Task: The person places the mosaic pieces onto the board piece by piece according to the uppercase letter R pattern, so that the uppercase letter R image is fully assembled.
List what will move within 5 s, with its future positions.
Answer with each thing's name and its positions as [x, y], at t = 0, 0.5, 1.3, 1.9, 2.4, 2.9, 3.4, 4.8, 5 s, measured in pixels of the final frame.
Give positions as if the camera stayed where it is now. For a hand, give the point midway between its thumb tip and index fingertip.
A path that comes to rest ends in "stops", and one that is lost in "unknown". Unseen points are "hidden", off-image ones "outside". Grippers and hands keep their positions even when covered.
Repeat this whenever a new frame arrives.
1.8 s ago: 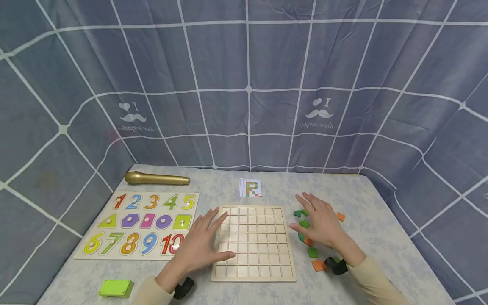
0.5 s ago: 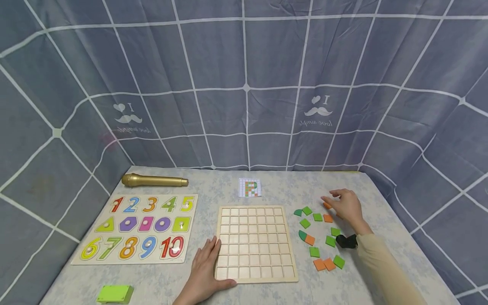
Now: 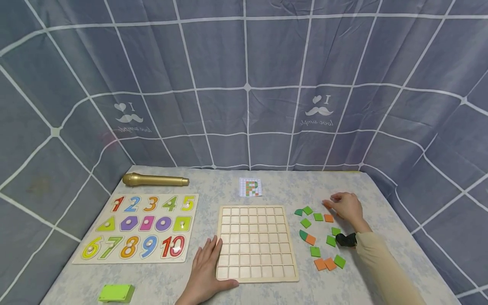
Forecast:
orange square mosaic tile: [327, 204] [327, 205] [321, 199] [264, 209] [249, 212] stops
right hand: [326, 200] [326, 204] [316, 198] [261, 210] [246, 213] [242, 213] [244, 215] [283, 195] [293, 193]

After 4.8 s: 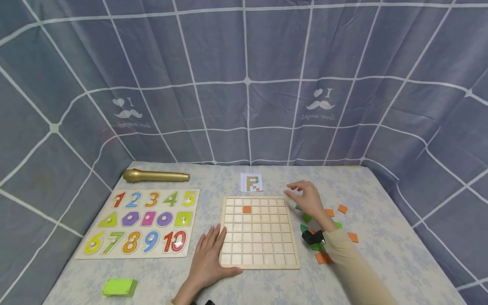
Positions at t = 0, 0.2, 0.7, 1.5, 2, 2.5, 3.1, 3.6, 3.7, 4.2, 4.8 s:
green square mosaic tile: [308, 205] [308, 205] [308, 205] [309, 204] [308, 204] [308, 203] [281, 201] [252, 212] [249, 214] [246, 216] [247, 218]
right hand: [284, 190] [293, 188] [303, 192] [306, 203] [305, 205] [306, 204] [279, 203] [250, 213] [247, 215] stops

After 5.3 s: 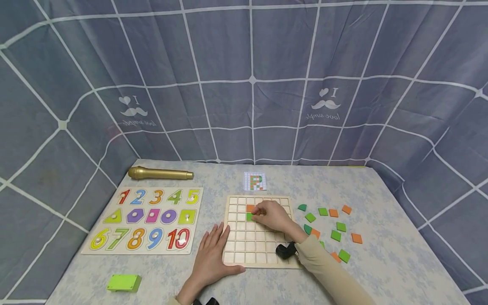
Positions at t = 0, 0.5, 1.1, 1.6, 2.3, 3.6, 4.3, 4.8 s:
orange square mosaic tile: [347, 209] [347, 209] [347, 209] [347, 209] [347, 209] [348, 209] [290, 207] [257, 219]
right hand: [250, 217] [263, 208] [310, 190] [340, 193] [343, 201] [345, 211] [287, 211] [253, 222]

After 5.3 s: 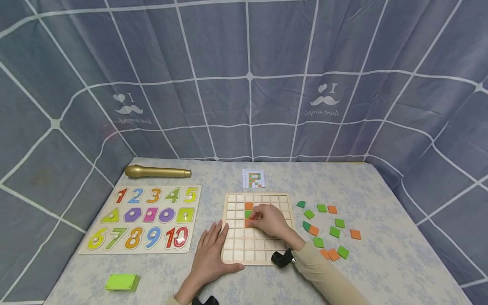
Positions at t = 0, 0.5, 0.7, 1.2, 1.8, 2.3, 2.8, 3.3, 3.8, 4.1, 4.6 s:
green square mosaic tile: [309, 214] [309, 214] [309, 214] [309, 214] [309, 214] [309, 214] [309, 214] [308, 214] [308, 213] [307, 213] [276, 221]
right hand: [246, 224] [247, 225] [247, 225] [247, 222] [279, 203] [301, 202] [305, 208] [305, 213] [306, 216] [305, 215] [274, 223]

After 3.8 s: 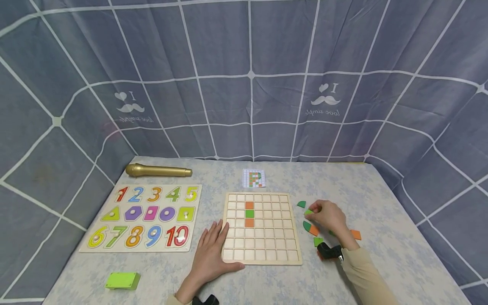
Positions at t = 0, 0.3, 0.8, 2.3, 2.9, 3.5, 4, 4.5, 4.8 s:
green square mosaic tile: [309, 213] [308, 212] [276, 220] [248, 232] stops
right hand: [306, 215] [305, 214] [275, 222] [248, 234] [276, 210] [316, 198] [326, 201] [328, 207] [328, 209]

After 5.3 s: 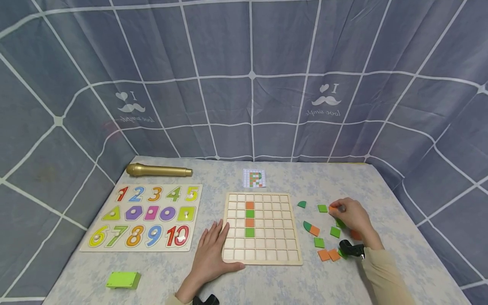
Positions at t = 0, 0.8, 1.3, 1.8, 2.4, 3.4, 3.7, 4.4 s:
orange square mosaic tile: [332, 210] [302, 213] [259, 237] [250, 241] stops
right hand: [329, 211] [299, 217] [255, 238] [246, 244] [248, 245] [270, 222] [290, 208] [320, 200]

